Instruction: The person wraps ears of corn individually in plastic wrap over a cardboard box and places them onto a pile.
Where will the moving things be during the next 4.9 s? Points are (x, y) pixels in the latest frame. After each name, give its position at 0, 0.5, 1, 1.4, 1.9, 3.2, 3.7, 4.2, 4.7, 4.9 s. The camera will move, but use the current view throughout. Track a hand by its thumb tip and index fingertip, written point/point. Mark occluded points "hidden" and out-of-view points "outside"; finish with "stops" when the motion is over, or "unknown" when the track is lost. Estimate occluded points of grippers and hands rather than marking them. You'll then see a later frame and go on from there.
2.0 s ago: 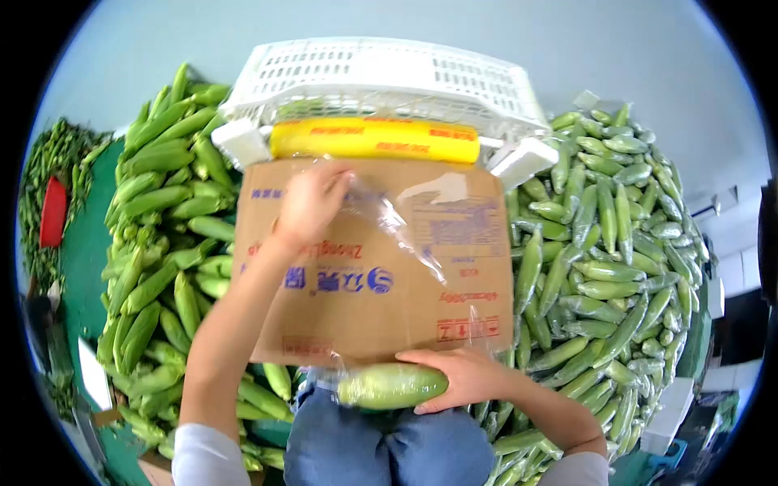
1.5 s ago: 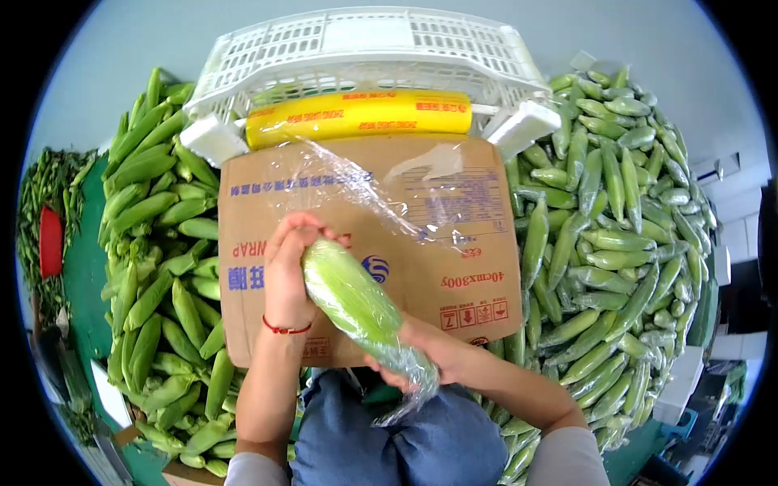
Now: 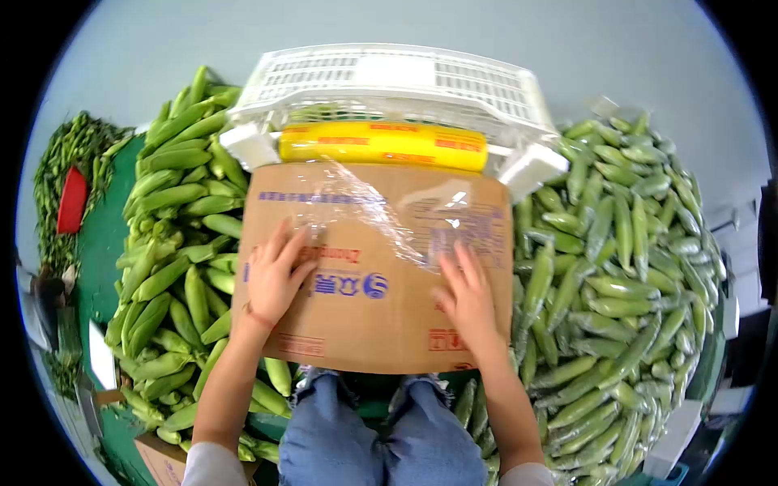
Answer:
ear of corn in green husk: hidden hidden (266, 360) (325, 310) (354, 297) (372, 394) (356, 332) (404, 364) (585, 391) (658, 408)
left hand: (306, 266)/(302, 235) (275, 338)/(272, 334) (273, 363)/(258, 359) (284, 346)/(281, 308) (319, 336)/(309, 308) (361, 229)/(358, 194) (335, 255)/(339, 247) (344, 329)/(365, 328) (446, 378)/(481, 336) (349, 344)/(366, 306)
right hand: (444, 284)/(452, 265) (463, 339)/(462, 336) (449, 352)/(450, 355) (445, 354)/(449, 354) (380, 305)/(399, 281) (396, 408)/(396, 366) (377, 334)/(344, 351) (489, 328)/(489, 285) (597, 386)/(583, 375) (663, 405)/(657, 400)

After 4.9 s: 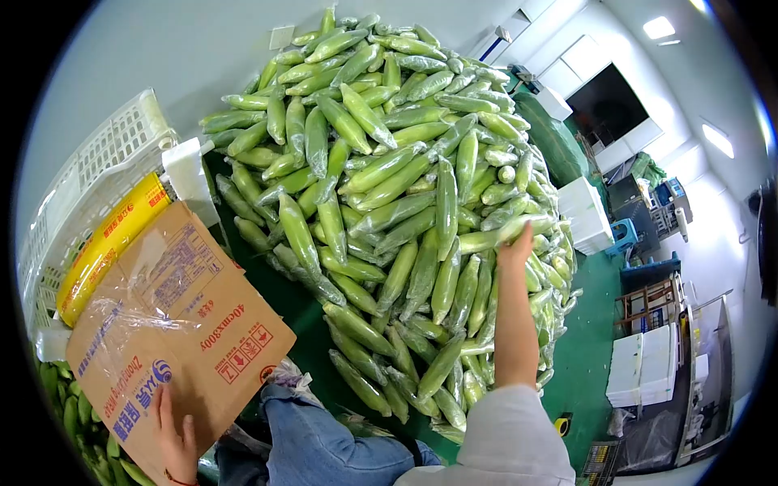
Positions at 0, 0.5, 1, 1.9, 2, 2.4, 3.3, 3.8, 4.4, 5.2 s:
ear of corn in green husk: (154, 484) (154, 484) (154, 484) (151, 412) (165, 395) (151, 387) (126, 360) (184, 399) (159, 389) (406, 285)
left hand: (186, 424)/(165, 390) (120, 381)/(106, 368) outside/(179, 485) (167, 460)/(134, 438) (171, 433)/(146, 405) (165, 439)/(139, 428) (119, 326)/(96, 296) (122, 368)/(93, 341) (128, 402)/(121, 390) (220, 390)/(201, 353)
right hand: (523, 222)/(513, 222) (183, 321)/(171, 302) (251, 360)/(255, 360) (246, 370)/(249, 365) (247, 379)/(250, 374) (160, 372)/(156, 346) (144, 361)/(120, 339) (197, 416)/(199, 394) (170, 397)/(155, 365) (403, 280)/(391, 283)

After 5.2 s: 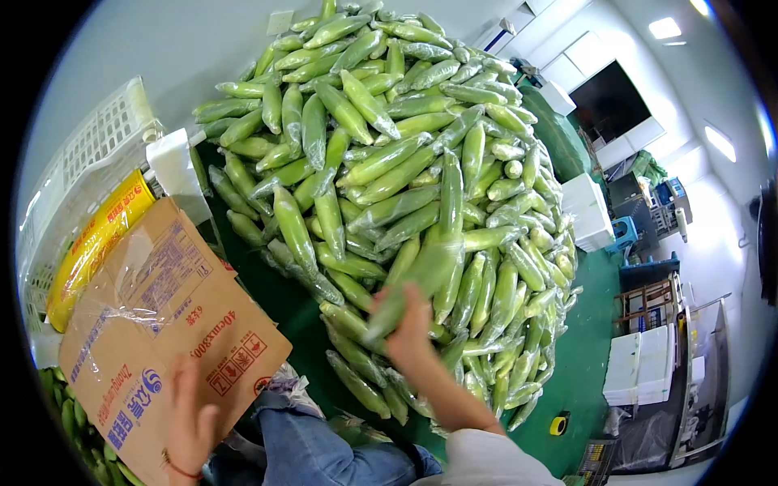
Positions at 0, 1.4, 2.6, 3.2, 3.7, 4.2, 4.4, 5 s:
ear of corn in green husk: outside outside (168, 396) (179, 401) (136, 361) (215, 402) (218, 453) (185, 479)
left hand: (211, 405)/(190, 365) outside (160, 430)/(132, 409) (150, 414)/(133, 405) (113, 336)/(94, 297) (133, 398)/(121, 380) (177, 484)/(165, 460) unknown
right hand: (407, 283)/(393, 286) (255, 372)/(259, 372) (166, 410)/(150, 380) (149, 390)/(164, 368) (141, 373)/(115, 347) (212, 439)/(197, 396) (194, 478)/(183, 457) outside

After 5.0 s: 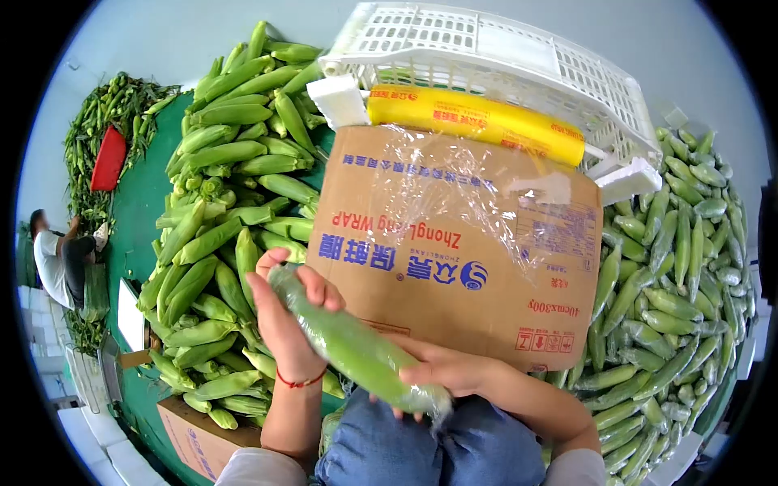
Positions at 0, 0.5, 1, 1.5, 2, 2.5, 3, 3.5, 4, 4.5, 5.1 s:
ear of corn in green husk: (353, 344) (450, 360) (578, 317) hidden hidden hidden hidden hidden hidden hidden hidden
ear of corn in green husk: (247, 261) (247, 261) (247, 261) (247, 261) (247, 261) (247, 261) (247, 261) (237, 253) (504, 303) (461, 276) (470, 312)
left hand: (249, 279)/(280, 260) (403, 339)/(416, 347) (558, 363)/(570, 305) (453, 334)/(463, 303) (383, 261)/(382, 222) (366, 243)/(364, 238) (291, 321)/(278, 307) (244, 277)/(231, 269) (459, 320)/(499, 293) (375, 279)/(375, 276) (464, 300)/(460, 245)
right hand: (398, 366)/(367, 367) (539, 312)/(525, 292) (585, 351)/(564, 334) (702, 424)/(702, 427) (544, 321)/(560, 291) (572, 274)/(570, 273) (545, 343)/(547, 343) (547, 345)/(546, 344) (559, 346)/(558, 341) (502, 273)/(515, 257) (486, 308)/(502, 289)

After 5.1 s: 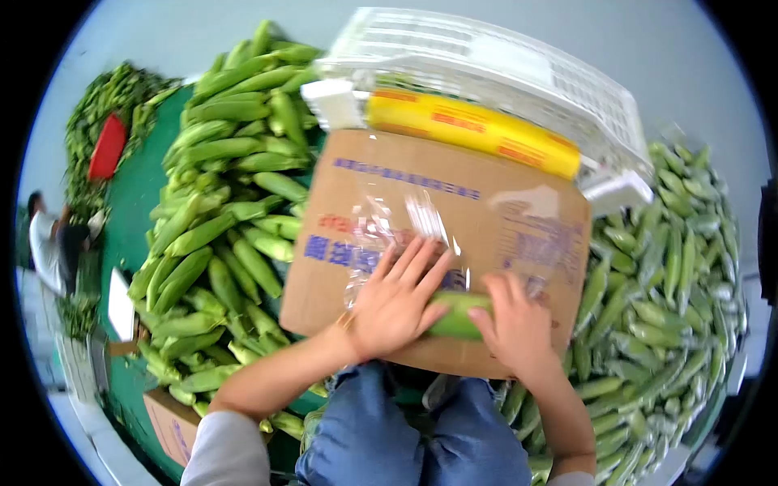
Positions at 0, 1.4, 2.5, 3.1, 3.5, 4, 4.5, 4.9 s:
ear of corn in green husk: (450, 315) (457, 314) (700, 392) hidden hidden hidden hidden hidden
ear of corn in green husk: (182, 279) (182, 279) (182, 279) (182, 279) (182, 279) (220, 275) (473, 315) (435, 284)
left hand: (445, 302)/(443, 248) (384, 251)/(405, 254) (403, 307)/(413, 275) (352, 230)/(352, 228) (227, 311)/(222, 292) (224, 323)/(211, 300) (426, 330)/(459, 299) (345, 295)/(344, 293)
right hand: (466, 311)/(483, 293) (499, 347)/(505, 311) (702, 386)/(701, 390) (559, 294)/(561, 290) (537, 352)/(535, 354) (532, 354)/(531, 354) (521, 348)/(527, 329) (477, 281)/(493, 274)

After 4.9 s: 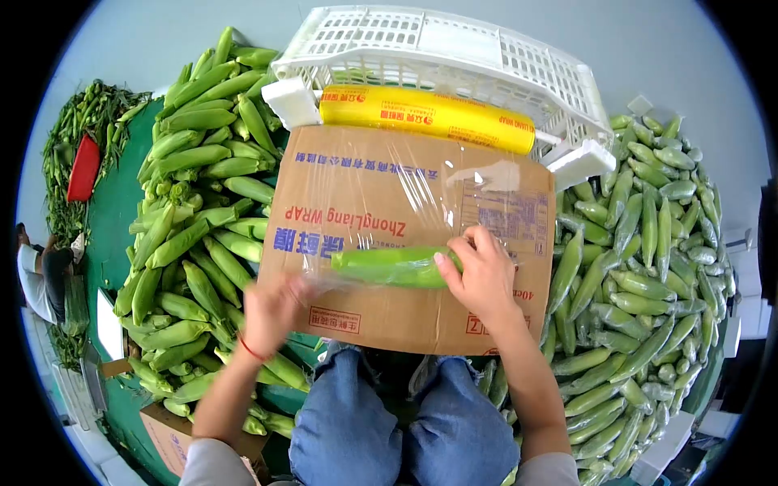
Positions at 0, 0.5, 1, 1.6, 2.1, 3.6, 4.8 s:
ear of corn in green husk: (399, 266) (405, 315) (393, 299) (384, 291) (430, 296) (603, 326) hidden
left hand: (311, 283)/(310, 282) (412, 340)/(399, 281) (410, 317)/(399, 265) (400, 198)/(406, 152) (422, 246)/(410, 163) (548, 374)/(568, 309) (337, 229)/(334, 222)
right hand: (439, 259)/(455, 251) (431, 281)/(453, 280) (432, 320)/(438, 276) (417, 314)/(425, 275) (461, 286)/(403, 341) (595, 345)/(601, 308) (526, 262)/(528, 256)

